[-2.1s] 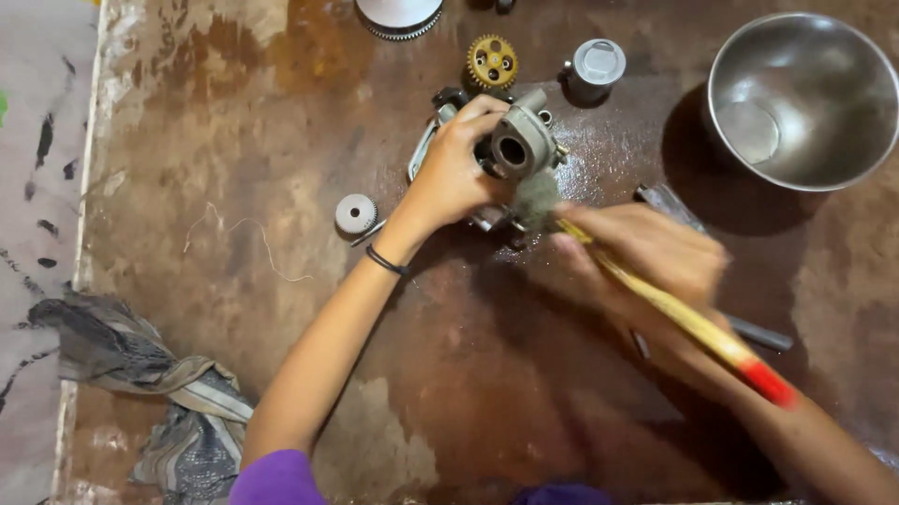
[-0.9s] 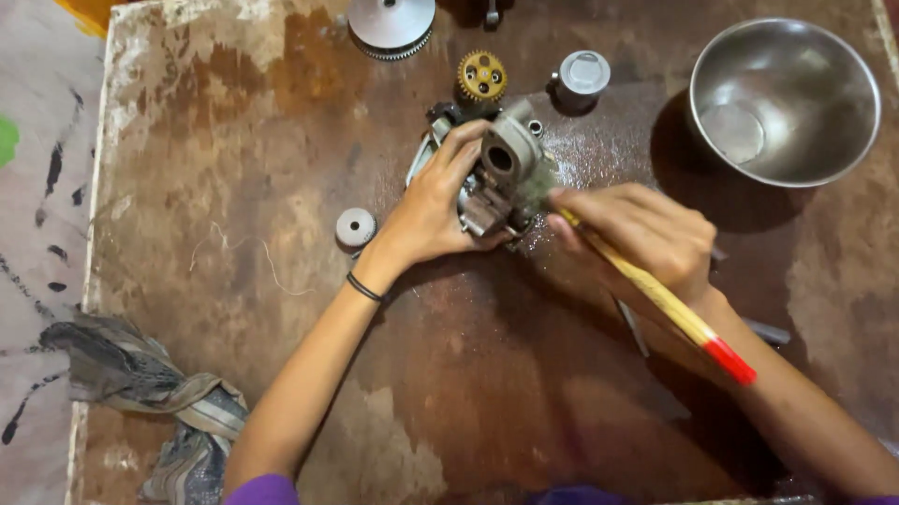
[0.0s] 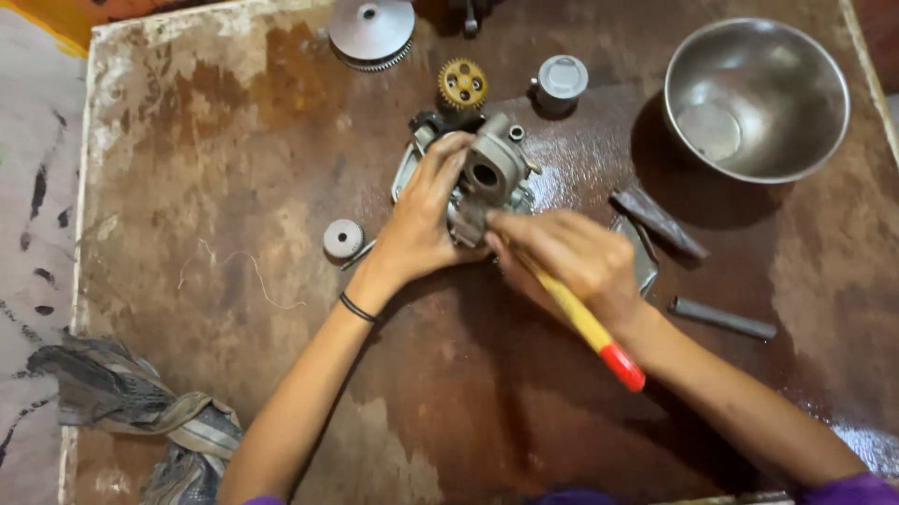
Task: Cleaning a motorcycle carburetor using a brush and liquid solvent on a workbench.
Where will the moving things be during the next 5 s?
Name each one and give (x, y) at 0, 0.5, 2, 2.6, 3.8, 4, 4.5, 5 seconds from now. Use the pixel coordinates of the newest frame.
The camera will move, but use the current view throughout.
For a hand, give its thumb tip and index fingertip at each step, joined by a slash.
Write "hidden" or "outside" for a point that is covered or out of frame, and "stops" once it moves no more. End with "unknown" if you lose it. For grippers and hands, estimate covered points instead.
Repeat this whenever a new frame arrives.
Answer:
metal carburetor: (489, 188) (496, 196) (514, 228) (510, 228) (522, 263) (526, 285) (522, 286) (519, 283)
red-tipped wooden paintbrush: (559, 295) (612, 280) (631, 303) (620, 280) (660, 281) (647, 306) (698, 235) (611, 175)
left hand: (495, 239)/(476, 143) (500, 262)/(474, 157) (536, 304)/(467, 207) (527, 297)/(467, 209) (512, 310)/(512, 248) (530, 352)/(523, 225) (530, 350)/(505, 245) (526, 340)/(503, 285)
right hand: (499, 230)/(503, 212) (534, 230)/(537, 212) (563, 239)/(568, 222) (557, 231)/(562, 215) (585, 247)/(587, 233) (581, 269)/(584, 253) (626, 217)/(621, 226) (561, 163)/(578, 189)

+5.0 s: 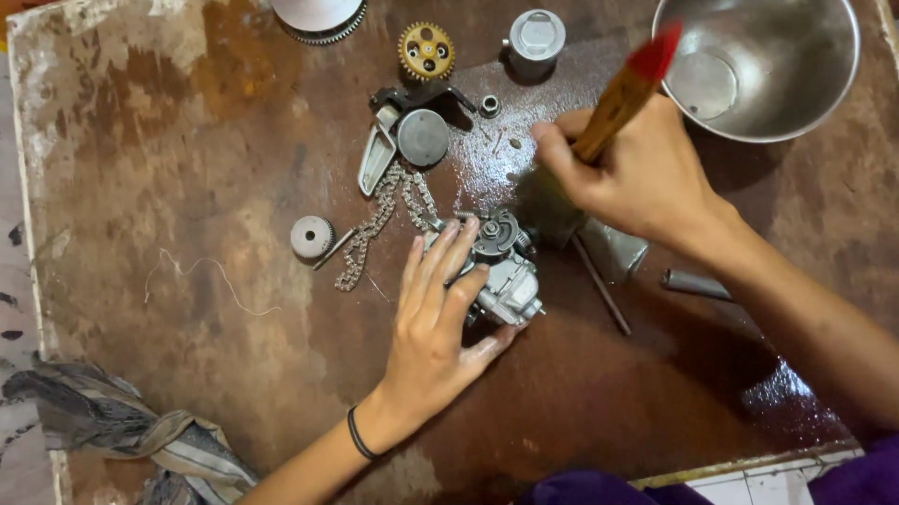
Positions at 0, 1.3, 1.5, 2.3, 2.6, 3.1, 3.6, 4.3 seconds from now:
metal carburetor: (503, 267) (488, 234) (470, 242) (473, 247) (474, 253) (487, 254) (486, 255) (488, 238)
red-tipped wooden paintbrush: (597, 137) (620, 100) (582, 118) (612, 124) (628, 189) (685, 156) (615, 127) (683, 119)
left hand: (514, 324)/(484, 272) (485, 311)/(462, 232) (496, 300)/(452, 221) (510, 291)/(426, 154) (505, 322)/(451, 150) (492, 332)/(467, 186) (484, 324)/(475, 190) (440, 261)/(490, 201)
right hand: (540, 129)/(561, 155) (549, 125)/(562, 126) (522, 144)/(534, 143) (519, 129)/(525, 135) (525, 180)/(523, 182) (602, 153)/(604, 158) (563, 149)/(579, 163) (597, 103)/(596, 125)

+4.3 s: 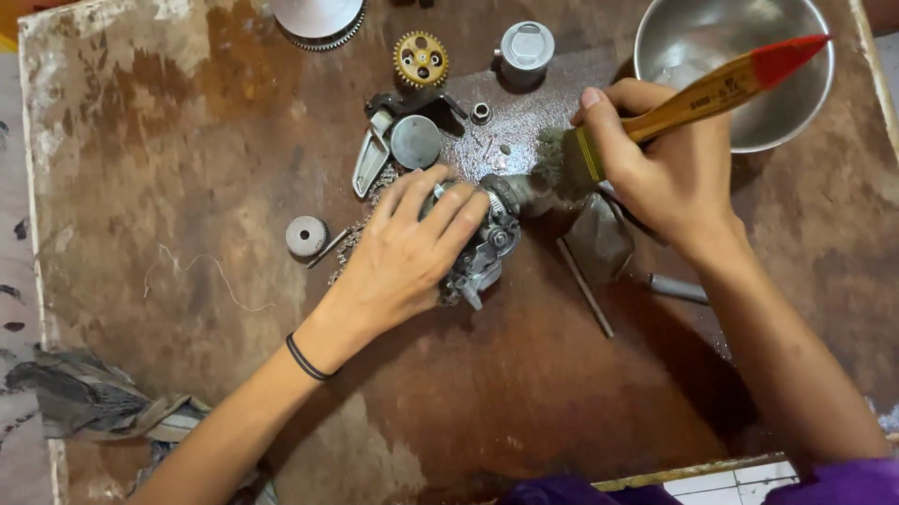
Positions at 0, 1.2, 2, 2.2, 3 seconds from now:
metal carburetor: (480, 231) (456, 229) (458, 226) (459, 226) (467, 229)
red-tipped wooden paintbrush: (671, 115) (631, 243) (546, 95) (511, 75) (431, 75)
left hand: (434, 254)/(481, 195) (451, 278)/(448, 158) (459, 277)/(423, 163) (470, 279)/(404, 170) (483, 281)/(410, 201)
right hand: (587, 99)/(586, 120) (561, 220)/(566, 229) (485, 114)/(490, 135) (457, 68)/(460, 96) (397, 101)/(415, 98)

